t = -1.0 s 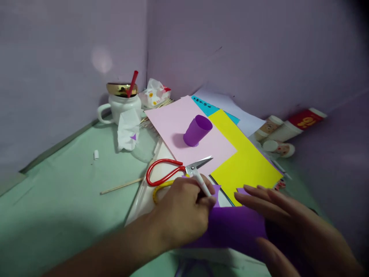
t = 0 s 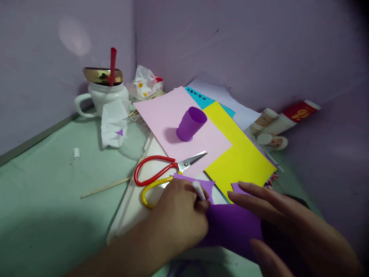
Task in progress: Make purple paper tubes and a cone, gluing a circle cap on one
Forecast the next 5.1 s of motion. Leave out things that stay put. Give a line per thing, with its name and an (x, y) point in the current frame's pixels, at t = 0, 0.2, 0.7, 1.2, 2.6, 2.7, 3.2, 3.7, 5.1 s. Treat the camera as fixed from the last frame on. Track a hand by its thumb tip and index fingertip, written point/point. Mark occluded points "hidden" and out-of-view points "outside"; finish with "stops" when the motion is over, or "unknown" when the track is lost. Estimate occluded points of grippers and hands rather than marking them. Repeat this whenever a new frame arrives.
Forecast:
white marker with teal tip: (199, 191) (195, 198) (181, 241) outside (184, 250) (182, 250) outside (188, 242) hidden
long purple paper tube: (239, 228) (241, 232) (276, 256) (290, 254) (286, 253) (287, 253) (288, 252) (282, 270) (337, 168)
left hand: (199, 204)/(214, 208) (201, 206)/(212, 210) (203, 232)/(211, 229) (203, 267)/(210, 255) (211, 243)/(212, 238) (211, 242)/(211, 236) (209, 274)/(212, 264) (199, 235)/(217, 229) unknown
right hand: (248, 231)/(247, 192) (252, 231)/(257, 190) (251, 237)/(265, 196) (269, 245)/(264, 192) (273, 247)/(258, 190) (272, 246)/(260, 191) (274, 246)/(260, 191) (258, 246)/(268, 204) (325, 162)/(335, 139)

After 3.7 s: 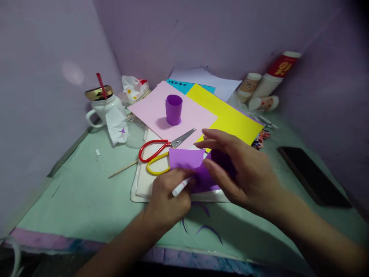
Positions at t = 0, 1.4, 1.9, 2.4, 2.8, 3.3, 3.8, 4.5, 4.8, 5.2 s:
white marker with teal tip: (181, 186) hidden hidden hidden (158, 166) (169, 167) (172, 168) (182, 172) (177, 167) (177, 166)
long purple paper tube: (214, 168) (295, 105) (303, 111) (237, 151) (220, 161) (210, 166) (210, 169) (232, 161) (233, 163) (218, 164)
purple paper sheet with cutout: (193, 164) (193, 164) (193, 164) (193, 164) (193, 164) (193, 164) (193, 164) (208, 184) (198, 173) (198, 173)
right hand: (207, 164)/(201, 135) (284, 105)/(284, 84) (288, 108)/(292, 88) (224, 155)/(218, 130) (215, 162)/(207, 138) (206, 167)/(197, 145) (204, 170)/(196, 148) (226, 158)/(222, 136) (227, 160)/(222, 138) (212, 162)/(206, 141)

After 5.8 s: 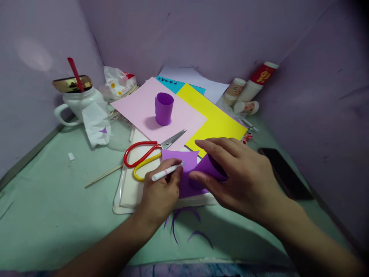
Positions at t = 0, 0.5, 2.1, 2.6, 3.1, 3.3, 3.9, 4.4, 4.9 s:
white marker with teal tip: (167, 172) hidden (231, 176) (263, 187) (249, 194) (255, 194) (252, 209) (275, 188) (254, 194)
long purple paper tube: (206, 171) (246, 172) hidden (195, 169) (212, 165) (223, 174) (215, 183) (238, 172) (214, 177)
left hand: (181, 166)/(182, 163) (231, 85)/(237, 76) unknown
right hand: (195, 170)/(196, 144) (247, 139)/(247, 93) (219, 168)/(217, 151) (240, 173)/(237, 145) (215, 177)/(213, 150) (212, 178)/(213, 155) (209, 185)/(215, 155) (216, 182)/(237, 143) (207, 183)/(222, 150)

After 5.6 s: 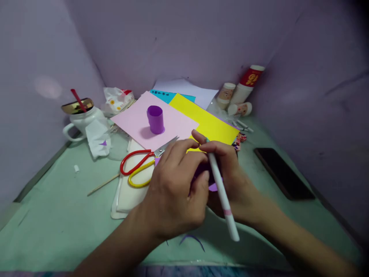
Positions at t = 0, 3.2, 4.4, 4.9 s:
white marker with teal tip: (221, 189) (204, 140) (222, 172) (231, 193)
long purple paper tube: (203, 171) hidden (221, 183) (221, 190)
left hand: (204, 173)/(210, 164) (233, 175)/(222, 161) (229, 173)/(222, 163) (233, 175)/(219, 165)
right hand: (189, 188)/(198, 151) (192, 158)/(193, 162) (211, 176)/(207, 179) (215, 193)/(209, 193)

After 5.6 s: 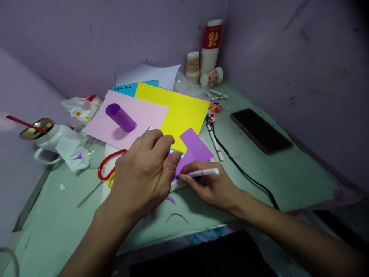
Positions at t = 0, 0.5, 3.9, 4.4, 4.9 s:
white marker with teal tip: (199, 173) (172, 233) (215, 145) (221, 146) (211, 146)
purple paper sheet with cutout: (187, 156) (187, 156) (168, 167) (152, 138) (169, 158)
right hand: (182, 177)/(181, 180) (173, 219)/(157, 212) (201, 150)/(206, 143) (213, 146)/(212, 153) (200, 150)/(202, 151)

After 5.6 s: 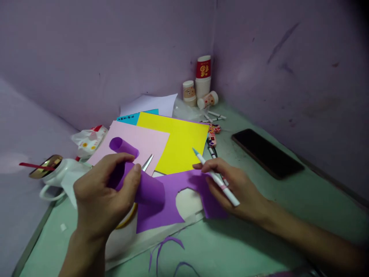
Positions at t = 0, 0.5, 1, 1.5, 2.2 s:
white marker with teal tip: (216, 178) (192, 187) (201, 147) (200, 130) (164, 120)
long purple paper tube: (140, 185) (155, 209) (162, 209) (157, 214) (151, 200)
purple paper sheet with cutout: (176, 194) (173, 189) (181, 185) stops
paper stack with yellow top sheet: (179, 141) (179, 141) (179, 141) (173, 141) (147, 120)
left hand: (137, 164)/(133, 157) (157, 198)/(156, 185) (165, 200)/(167, 187) (164, 199)/(165, 187) (163, 198)/(165, 188)
right hand: (208, 180)/(202, 173) (193, 198)/(179, 186) (198, 157)/(190, 144) (194, 144)/(197, 125) (160, 125)/(160, 117)

